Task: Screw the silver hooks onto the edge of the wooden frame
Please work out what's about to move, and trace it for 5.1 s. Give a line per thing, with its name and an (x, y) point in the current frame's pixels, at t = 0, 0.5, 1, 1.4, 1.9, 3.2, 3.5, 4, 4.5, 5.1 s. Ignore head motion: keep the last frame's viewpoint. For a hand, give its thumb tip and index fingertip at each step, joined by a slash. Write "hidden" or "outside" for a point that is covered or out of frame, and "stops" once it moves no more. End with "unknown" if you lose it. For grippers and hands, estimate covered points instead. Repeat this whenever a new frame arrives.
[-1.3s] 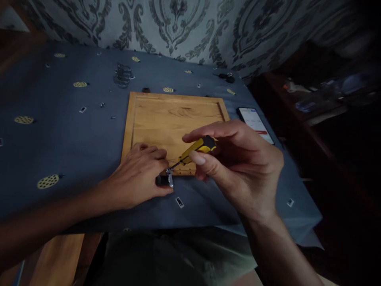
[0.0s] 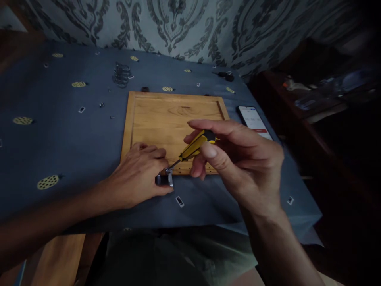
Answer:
yellow and black screwdriver: (193, 149) (193, 151) (194, 153) (213, 149) (206, 151) (196, 154) (218, 138) (200, 147) stops
left hand: (169, 184)/(165, 176) (169, 185)/(165, 175) (170, 185)/(165, 175) (170, 186)/(165, 174) (170, 186)/(165, 174) (170, 185)/(164, 175) (170, 185)/(165, 175) (172, 190)/(165, 175) (177, 193)/(166, 174) (179, 191)/(167, 174)
right hand: (192, 145)/(191, 126) (190, 147)/(192, 130) (191, 153)/(195, 139) (228, 129)/(229, 130) (213, 137)/(216, 137) (180, 155)/(204, 151) (228, 122)/(238, 128) (205, 137)/(209, 139) (132, 100)/(130, 104) (103, 90)/(107, 85)

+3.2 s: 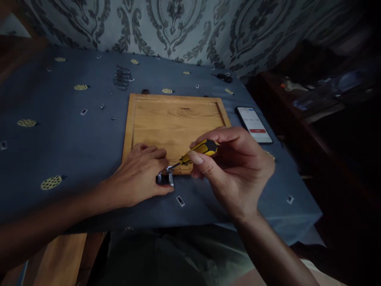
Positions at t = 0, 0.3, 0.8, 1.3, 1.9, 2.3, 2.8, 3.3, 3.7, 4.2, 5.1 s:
yellow and black screwdriver: (195, 153) (216, 138) (200, 147) stops
small metal screw: hidden hidden hidden hidden hidden hidden (193, 167) (192, 173) (182, 172) (176, 172) (173, 171)
left hand: (170, 185)/(165, 176) (171, 185)/(165, 175) (173, 189)/(166, 176) (178, 193)/(166, 174) (180, 191)/(167, 174) (173, 187)/(166, 174) (170, 184)/(165, 174) (169, 184)/(162, 176) (170, 182)/(163, 176) stops
right hand: (180, 154)/(202, 150) (225, 123)/(236, 128) (204, 138)/(208, 140) (133, 102)/(131, 106) (104, 93)/(109, 87) (151, 106)/(162, 106) (193, 170)/(192, 168) (185, 177)/(197, 180) (182, 177)/(181, 172) (179, 174)/(177, 174) (176, 175)/(173, 176)

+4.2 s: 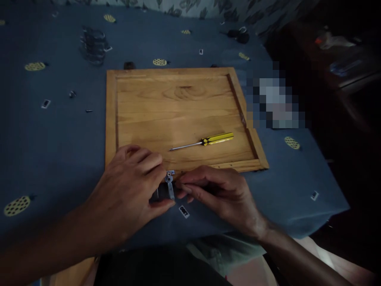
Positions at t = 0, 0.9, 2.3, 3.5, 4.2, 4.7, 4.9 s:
small metal screw: (175, 184) (172, 179) hidden (176, 169) (172, 180) hidden hidden
left hand: (171, 189)/(159, 185) (172, 191)/(162, 184) (171, 187)/(166, 179) (169, 188)/(163, 181) (169, 188)/(161, 182) (169, 187)/(164, 180) (169, 187)/(165, 179)
right hand: (179, 187)/(177, 186) (176, 184)/(171, 188) (168, 185)/(169, 169) (172, 176)/(177, 172) (180, 185)/(166, 183) (171, 184)/(160, 189) (171, 183)/(161, 189)

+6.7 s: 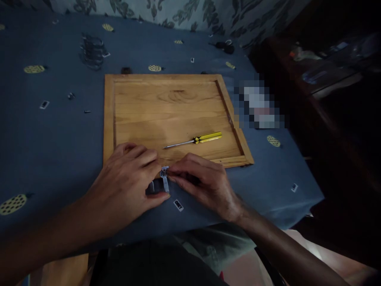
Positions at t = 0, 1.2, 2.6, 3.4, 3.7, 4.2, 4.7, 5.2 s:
yellow and black screwdriver: (197, 140) (197, 140) (265, 182) (226, 178) (220, 180) hidden hidden hidden
right hand: (169, 177)/(167, 174) (166, 177)/(164, 176) (265, 179)/(263, 161) (219, 181)/(222, 161) (201, 183)/(203, 167) unknown

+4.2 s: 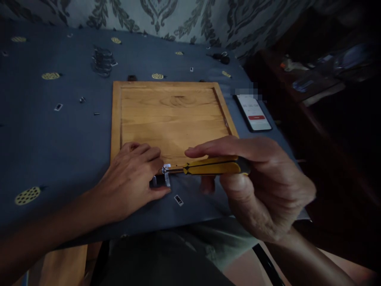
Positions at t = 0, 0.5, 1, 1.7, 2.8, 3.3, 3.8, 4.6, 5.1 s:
yellow and black screwdriver: (208, 167) (202, 163) (198, 157) (206, 157) (224, 153) (225, 155) (237, 155) (219, 151) (217, 153)
left hand: (164, 182)/(161, 174) (165, 183)/(160, 175) (164, 178)/(162, 173) (164, 178)/(162, 174) (161, 177)/(169, 167) (161, 177)/(168, 167) (162, 177)/(163, 170) stops
right hand: (209, 174)/(201, 147) (213, 170)/(202, 137) unknown

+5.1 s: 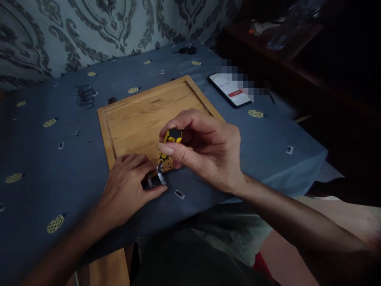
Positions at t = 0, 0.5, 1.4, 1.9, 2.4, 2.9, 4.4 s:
yellow and black screwdriver: (169, 146) (162, 146) (160, 146) (169, 147) (168, 149) (169, 149) (154, 155)
small metal screw: (159, 171) (161, 172) (161, 172) (158, 172) (159, 172) (159, 172) (141, 175)
right hand: (151, 146)/(161, 140) (136, 153)/(158, 145) (141, 149)/(144, 141) (152, 141)/(160, 133) (147, 148)/(154, 142) (145, 157)/(157, 144) (148, 167)/(146, 154)

